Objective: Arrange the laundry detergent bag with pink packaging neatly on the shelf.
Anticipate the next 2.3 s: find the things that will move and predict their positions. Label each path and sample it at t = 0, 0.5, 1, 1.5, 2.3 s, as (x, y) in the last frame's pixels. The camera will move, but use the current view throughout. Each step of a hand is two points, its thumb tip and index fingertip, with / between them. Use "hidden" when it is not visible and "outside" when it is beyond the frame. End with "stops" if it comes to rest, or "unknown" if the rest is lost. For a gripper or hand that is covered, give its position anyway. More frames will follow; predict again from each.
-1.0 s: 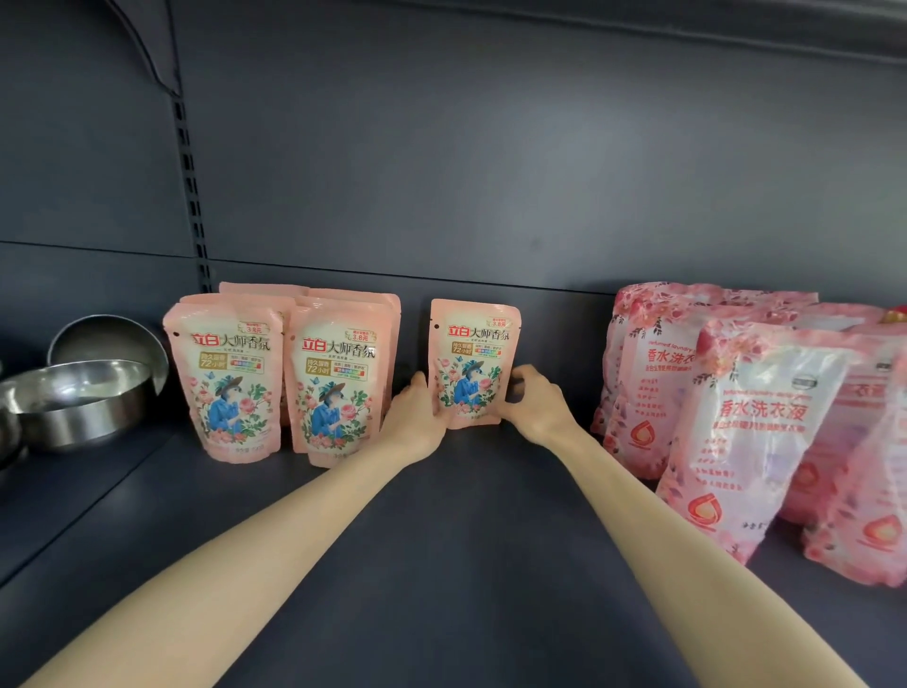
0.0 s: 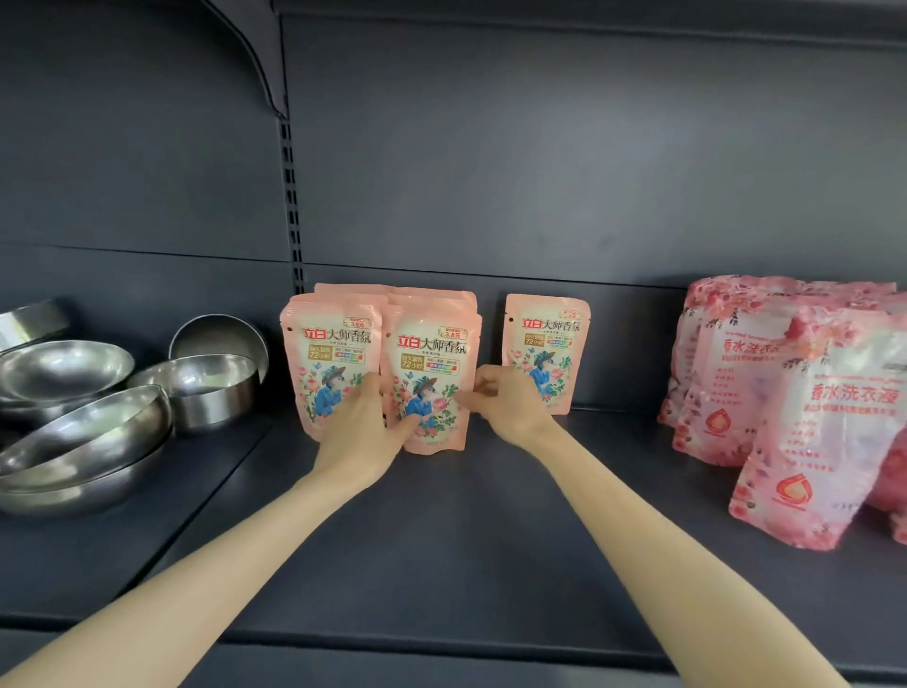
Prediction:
pink detergent pouch with illustrated woman: (429, 379) (529, 387) (536, 372) stops
left hand: (419, 409)/(389, 385) (509, 422)/(490, 400) (513, 409)/(499, 395) stops
right hand: (459, 391)/(459, 389) (540, 411)/(544, 389) (546, 402)/(555, 381) (547, 409)/(560, 381) (548, 409)/(564, 386)

